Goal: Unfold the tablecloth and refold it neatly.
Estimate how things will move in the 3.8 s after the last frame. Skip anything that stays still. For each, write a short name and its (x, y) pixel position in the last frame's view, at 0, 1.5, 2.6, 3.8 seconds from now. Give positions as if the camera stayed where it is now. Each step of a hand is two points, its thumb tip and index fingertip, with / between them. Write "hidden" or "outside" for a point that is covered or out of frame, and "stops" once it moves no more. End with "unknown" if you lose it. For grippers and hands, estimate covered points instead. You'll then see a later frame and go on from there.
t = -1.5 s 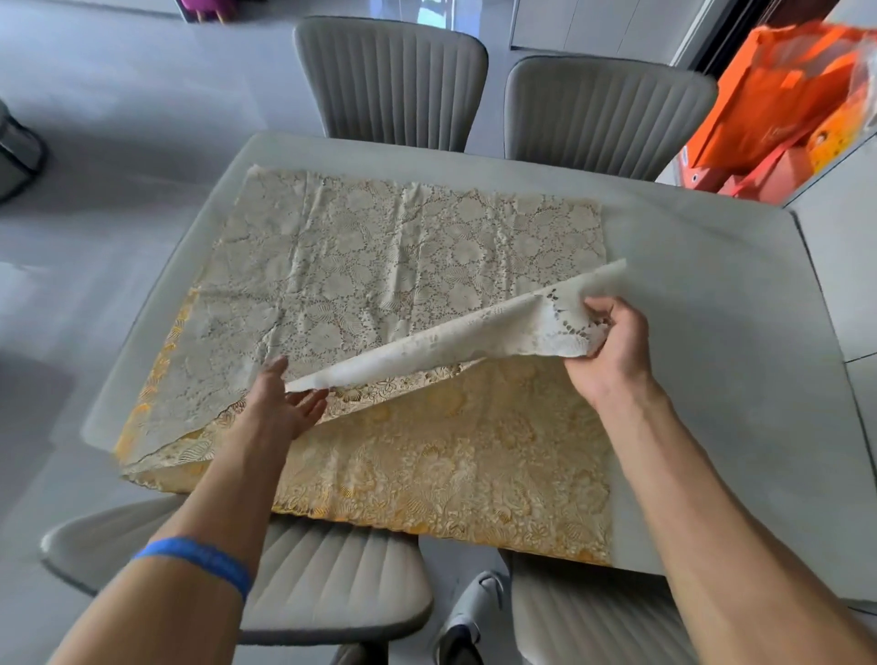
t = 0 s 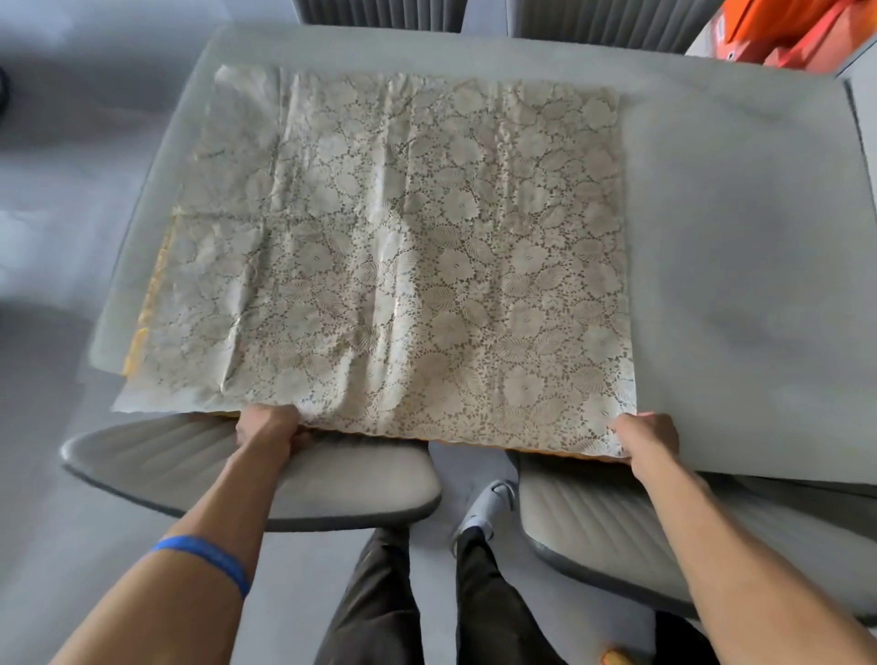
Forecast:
cream lace tablecloth: (404, 261) (336, 283) (235, 226) (252, 231)
left hand: (293, 419)/(289, 422) (221, 367)/(200, 313) (103, 398)/(110, 396) (70, 301)/(80, 312)
right hand: (615, 429)/(621, 431) (295, 369)/(312, 335) (102, 374)/(128, 362) (117, 329)/(127, 323)

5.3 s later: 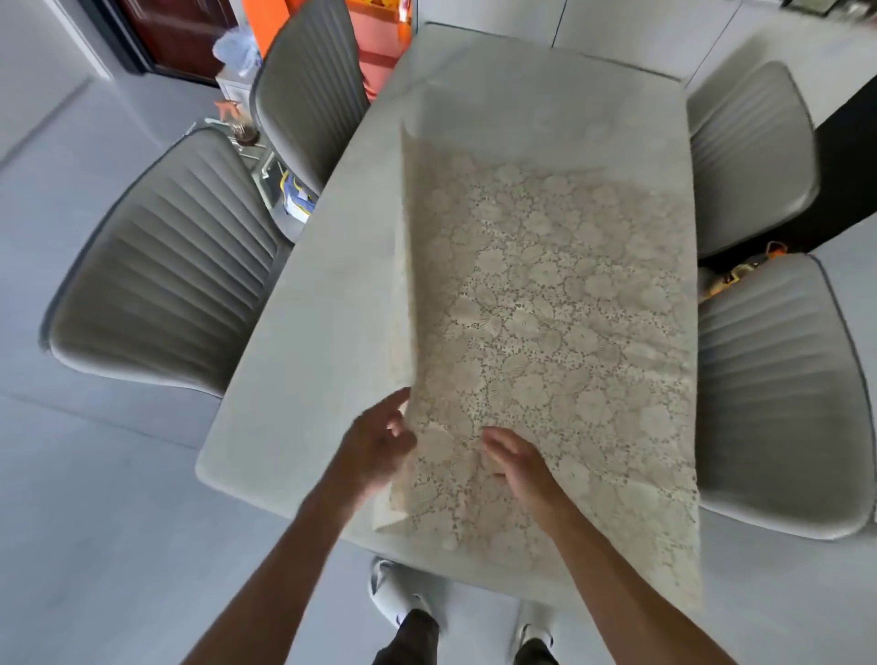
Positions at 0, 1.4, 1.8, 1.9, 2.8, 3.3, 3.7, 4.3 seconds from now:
cream lace tablecloth: (541, 350) (558, 385) (551, 373) (554, 374) (579, 379) (572, 390) (556, 404) (571, 413)
left hand: (424, 440)/(434, 394) (455, 466)/(445, 446) (625, 567)/(572, 534) (634, 574)/(582, 543) (555, 547)/(548, 532) (430, 538)/(450, 532) (404, 566)/(433, 546) (415, 548)/(414, 536)
right hand: (486, 434)/(480, 426) (590, 450)/(590, 454) (614, 447)/(605, 436) (620, 446)/(611, 437) (663, 511)/(674, 487) (639, 567)/(653, 566) (614, 619)/(619, 635) (704, 613)/(673, 582)

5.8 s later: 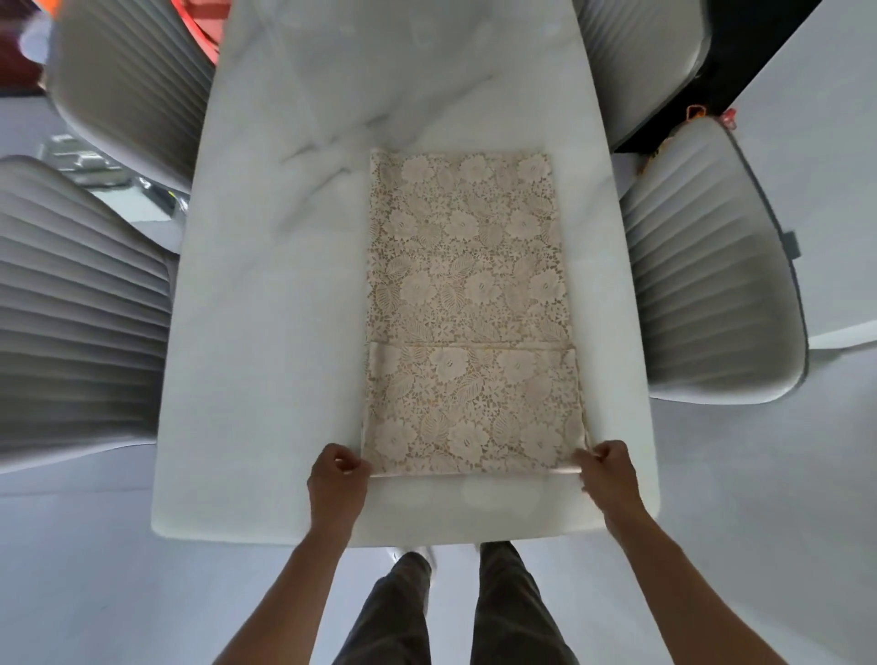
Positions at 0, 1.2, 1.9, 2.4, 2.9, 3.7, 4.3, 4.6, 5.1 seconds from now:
cream lace tablecloth: (469, 315) (472, 343) (461, 311) (454, 316) (450, 315) (481, 371) (477, 346) (476, 350) (489, 282)
left hand: (363, 468)/(360, 461) (364, 478)/(367, 478) (370, 371)/(370, 368) (361, 402)/(352, 411) (393, 435)/(406, 380) (388, 382)/(398, 332) (403, 376)/(387, 344) (406, 370)/(384, 352) (426, 249)/(462, 217)
right hand: (573, 458)/(589, 458) (597, 451)/(588, 436) (546, 302)/(555, 304) (543, 297)/(552, 299) (527, 423)/(504, 368) (575, 402)/(570, 332) (528, 397)/(521, 364) (533, 405)/(525, 366) (503, 192)/(468, 166)

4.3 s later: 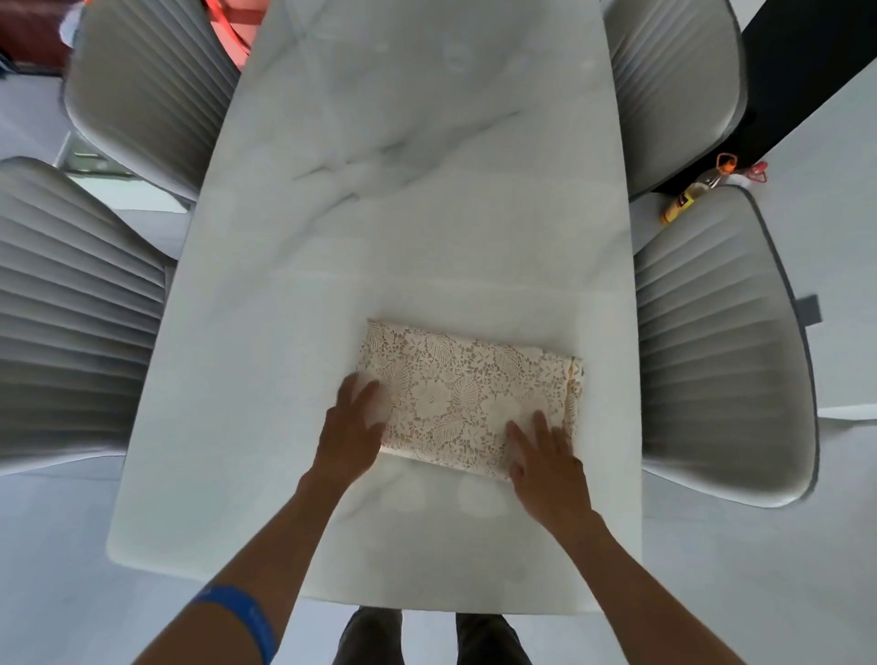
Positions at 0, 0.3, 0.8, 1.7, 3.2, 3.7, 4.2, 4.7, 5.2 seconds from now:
cream lace tablecloth: (469, 398) (468, 401) (476, 364) (447, 434) (437, 475) (435, 447) stops
left hand: (388, 422)/(376, 384) (392, 415)/(373, 390) (414, 320)/(455, 293) (392, 504)/(413, 449) (370, 563)/(409, 536) (383, 488)/(380, 515) (378, 480)/(364, 470) (386, 547)/(399, 465) (383, 524)/(400, 467)
right hand: (517, 457)/(513, 420) (521, 467)/(517, 423) (501, 272)/(466, 242) (489, 505)/(484, 457) (503, 583)/(465, 539) (475, 483)/(481, 504) (490, 476)/(500, 458) (488, 530)/(471, 464) (489, 515)/(478, 477)

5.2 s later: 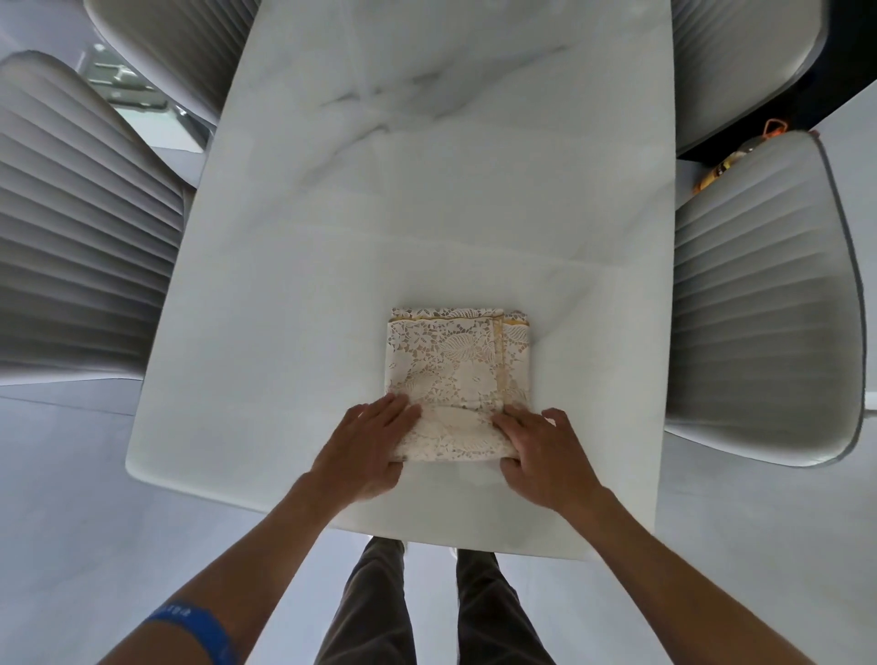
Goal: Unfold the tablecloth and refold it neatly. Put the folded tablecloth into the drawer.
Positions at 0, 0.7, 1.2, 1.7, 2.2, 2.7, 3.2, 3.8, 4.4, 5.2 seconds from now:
cream lace tablecloth: (458, 384) (459, 403) (449, 392) (449, 387) (457, 384) (462, 383) (185, 510) outside outside hidden
left hand: (398, 459)/(418, 405) (400, 416)/(396, 420) (391, 385)/(382, 406) (424, 409)/(410, 363) (422, 406)/(410, 360) (409, 414)/(395, 341) (98, 610)/outside unknown
right hand: (507, 457)/(497, 421) (519, 406)/(526, 402) (488, 388)/(490, 360) (453, 394)/(465, 351) (458, 398)/(491, 351) (516, 363)/(523, 322) (294, 457)/(289, 401) outside outside unknown

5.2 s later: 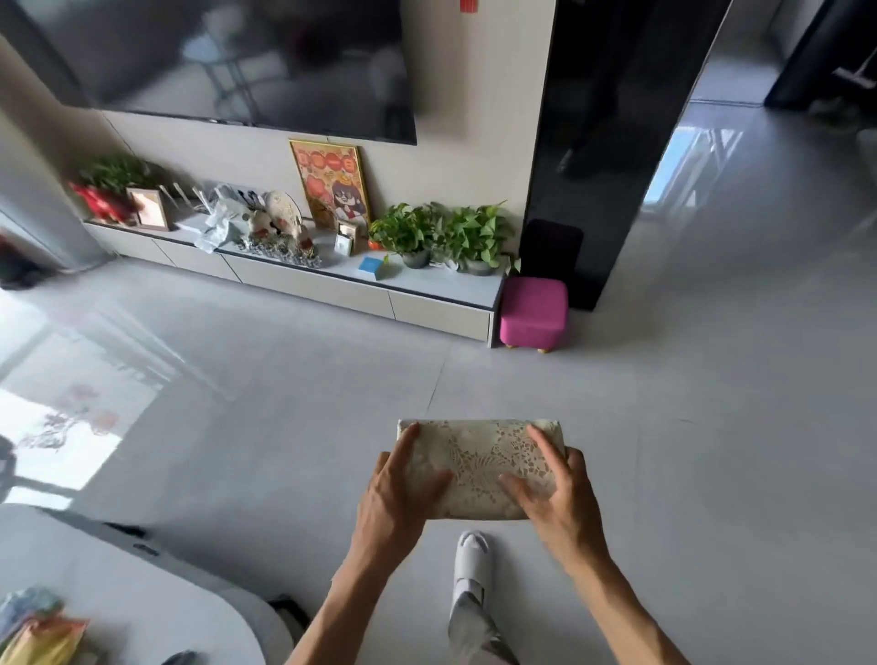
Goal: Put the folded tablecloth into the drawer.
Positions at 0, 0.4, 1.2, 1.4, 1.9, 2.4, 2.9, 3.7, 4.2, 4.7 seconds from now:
cream lace tablecloth: (478, 468) (392, 256) (405, 307) (399, 315) (390, 315) (403, 297) (408, 303) (405, 304) (405, 304) hidden
beige cabinet drawer: (440, 315) (440, 315) (440, 315) (440, 315) (436, 314) (418, 328) (417, 337) (417, 337) (421, 326) (431, 309)
left hand: (451, 471)/(419, 420) (381, 281)/(348, 254) (399, 306)/(397, 310) (395, 314)/(393, 317) (381, 313)/(383, 312) (393, 287)/(398, 286) (400, 296)/(403, 297) (402, 318)/(403, 300) (403, 331)/(407, 315) (407, 325)/(411, 305)
right hand: (501, 476)/(530, 423) (412, 283)/(435, 258) (431, 324)/(432, 310) (434, 334)/(437, 331) (433, 330)/(433, 328) (437, 322)/(436, 322) (429, 303)/(430, 305) (415, 321)/(423, 305) (421, 327)/(419, 311) (430, 331)/(437, 310)

